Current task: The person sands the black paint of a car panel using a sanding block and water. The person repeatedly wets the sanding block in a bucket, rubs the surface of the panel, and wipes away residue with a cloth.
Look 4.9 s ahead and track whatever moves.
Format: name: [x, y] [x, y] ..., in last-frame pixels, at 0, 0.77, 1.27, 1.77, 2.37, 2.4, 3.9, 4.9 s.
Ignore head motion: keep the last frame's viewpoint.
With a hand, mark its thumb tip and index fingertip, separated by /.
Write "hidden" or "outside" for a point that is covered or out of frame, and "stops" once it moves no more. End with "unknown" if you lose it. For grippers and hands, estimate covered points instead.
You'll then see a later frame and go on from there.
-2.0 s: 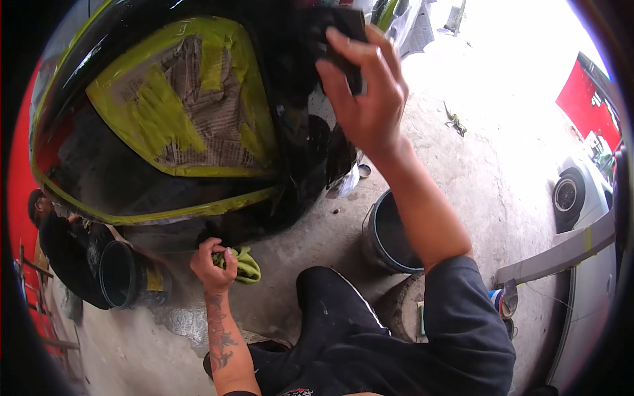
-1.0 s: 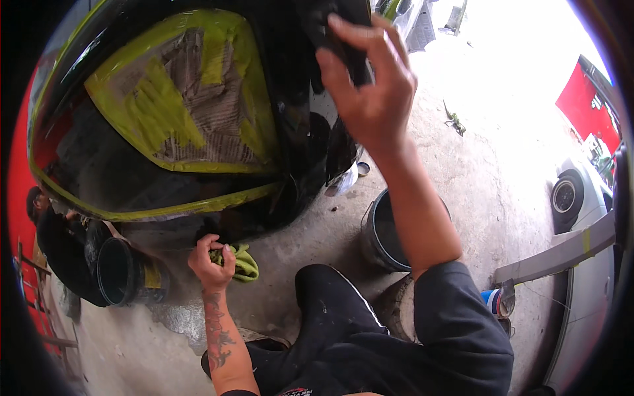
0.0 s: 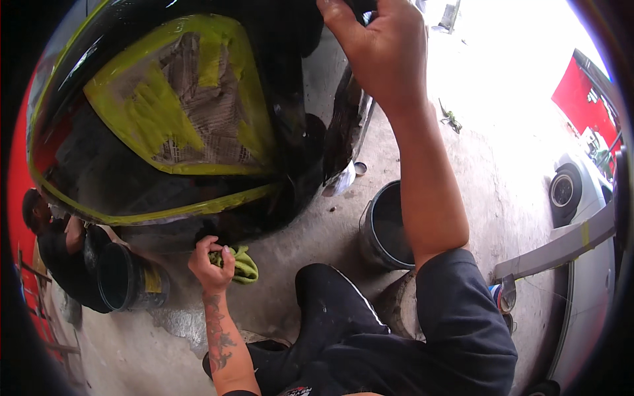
black sandpaper-wrapped sanding block: [361, 8] [349, 48] [353, 52] [367, 16] [383, 10] [388, 7] hidden [303, 22]
right hand: [338, 12]/outside [330, 51]/[345, 29] [335, 59]/[355, 37] [361, 12]/[365, 4] [359, 16]/[370, 3] [364, 6]/outside outside [292, 57]/[286, 36]

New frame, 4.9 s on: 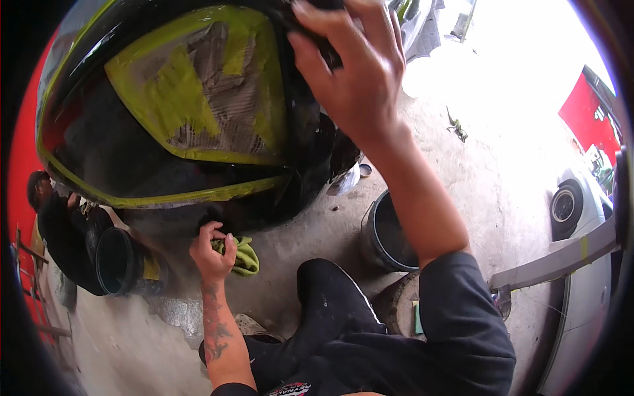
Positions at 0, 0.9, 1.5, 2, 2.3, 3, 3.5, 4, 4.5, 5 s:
black sandpaper-wrapped sanding block: [322, 22] [251, 252] [233, 270] [247, 264] [246, 267] [252, 266] [251, 266] [255, 266] stops
lime green cloth: [241, 256] [253, 299] [231, 299] [242, 296] [240, 298] [244, 297] [244, 298] [248, 298] stops
green rectangular rubber pad: [418, 319] [418, 319] [417, 320] [454, 224] [454, 181] [413, 14] [334, 183] [335, 4] [305, 123] [406, 60]
left hand: [229, 233]/[220, 222] [247, 263]/[230, 239] [236, 275]/[230, 257] [255, 275]/[243, 256] [251, 276]/[239, 260] [259, 275]/[247, 257] [258, 275]/[245, 258] [262, 275]/[250, 256] [264, 277]/[251, 257] [266, 280]/[254, 259]
right hand: [309, 54]/[306, 34] [272, 269]/[260, 247] [415, 322]/[435, 307] [456, 231]/[460, 210] outside [417, 4]/outside [336, 202]/[328, 168] [386, 18]/outside [343, 133]/[317, 109] [406, 69]/[416, 50]

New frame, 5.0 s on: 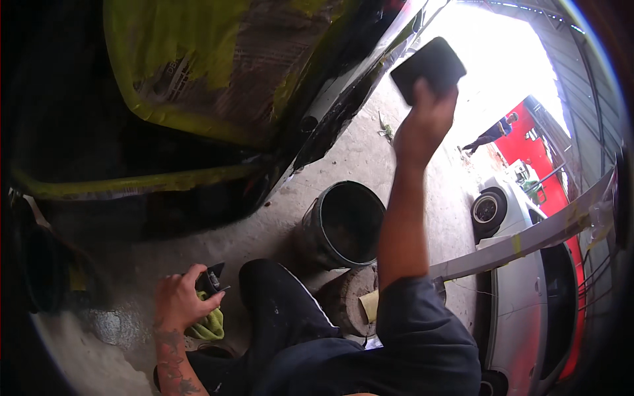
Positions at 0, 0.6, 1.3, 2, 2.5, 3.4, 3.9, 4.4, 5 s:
black sandpaper-wrapped sanding block: [211, 279] [212, 279] [213, 281] [213, 282] [210, 279] [215, 265] [269, 260] [320, 251] [355, 243]
lime green cloth: [206, 321] [207, 322] [208, 323] [207, 324] [206, 322] [211, 305] [259, 310] [159, 330] outside
green rectangular rubber pad: [428, 72] [314, 119] [462, 15] [419, 80] [272, 216] [311, 230] [325, 235] stops
left hand: [220, 293]/[202, 269] [219, 294]/[203, 269] [221, 296]/[205, 270] [219, 297]/[204, 271] [221, 294]/[202, 269] [226, 279]/[209, 255] [273, 282]/[262, 256] [162, 308]/[145, 301] outside/[126, 383]
right hand: [423, 79]/[433, 65] [310, 137]/[291, 106] [439, 11]/outside [403, 89]/[415, 70] [290, 221]/[271, 208] [288, 270]/[293, 252] [278, 280]/[278, 261] [322, 249]/[322, 248] [355, 246]/[355, 238]

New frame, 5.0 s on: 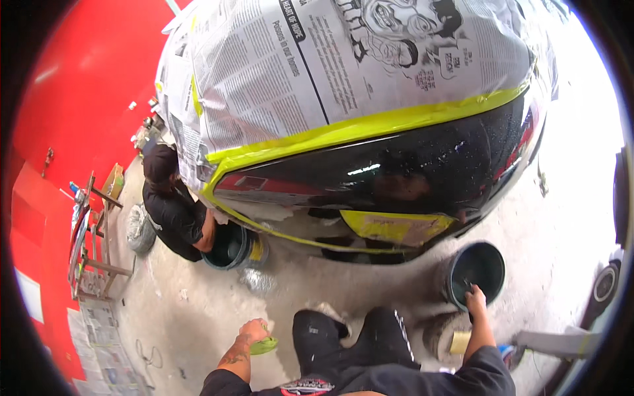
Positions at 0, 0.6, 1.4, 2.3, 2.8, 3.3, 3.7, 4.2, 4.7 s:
black sandpaper-wrapped sanding block: [469, 289] [468, 363] [472, 338] [534, 165] [535, 125] stops
lime green cloth: [263, 346] [278, 317] [494, 80] [512, 102] [475, 143] [553, 87] [566, 90] [489, 130] [479, 131]
left hand: [268, 332]/[265, 322] [288, 302]/[306, 282] [518, 126]/[528, 110] [520, 135]/[521, 133] [471, 163]/[489, 142] [555, 89]/[555, 86] [568, 94]/[570, 93] [493, 168]/[506, 161] [479, 168]/[504, 158]
right hand: [467, 292]/[471, 285] [466, 363]/[472, 360] [473, 335]/[478, 331] [529, 172]/[539, 160] [528, 133]/[537, 125] [530, 128]/[540, 121] [527, 124]/[538, 120] [528, 124]/[535, 120] [528, 136]/[537, 127]

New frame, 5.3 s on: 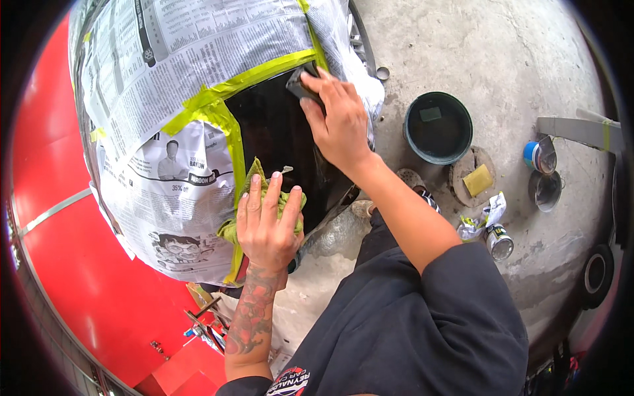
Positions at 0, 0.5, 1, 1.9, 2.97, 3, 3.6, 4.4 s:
black sandpaper-wrapped sanding block: [304, 84] [306, 99] [298, 88] [297, 86] [302, 90] [300, 104] [291, 87] [298, 91]
right hand: [308, 112]/[306, 88] [305, 109]/[307, 83] [297, 108]/[301, 83] [290, 99]/[300, 78] [297, 107]/[305, 82] [296, 112]/[302, 87] [299, 118]/[293, 96] [301, 109]/[301, 84]

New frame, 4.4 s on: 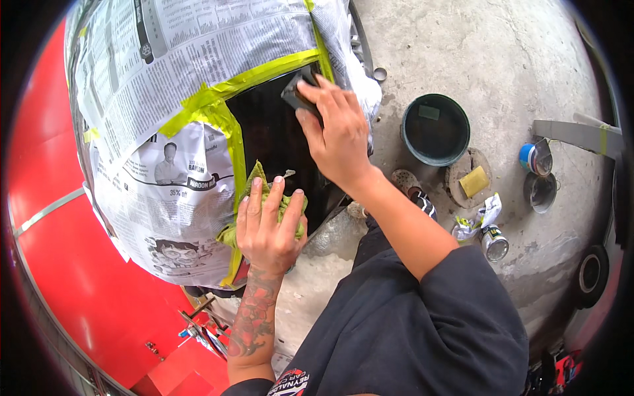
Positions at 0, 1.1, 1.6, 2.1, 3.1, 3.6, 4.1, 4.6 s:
black sandpaper-wrapped sanding block: [301, 92] [310, 83] [308, 92] [310, 82] [303, 109] [304, 81] [310, 95] [367, 103]
lime green cloth: [261, 206] [261, 206] [261, 206] [262, 207] [261, 206] [261, 206] [262, 206] [266, 192]
right hand: [304, 111]/[305, 85] [317, 110]/[317, 84] [308, 107]/[309, 80] [306, 103]/[311, 77] [295, 114]/[306, 87] [303, 108]/[309, 84] [308, 107]/[313, 83] [362, 109]/[368, 91]

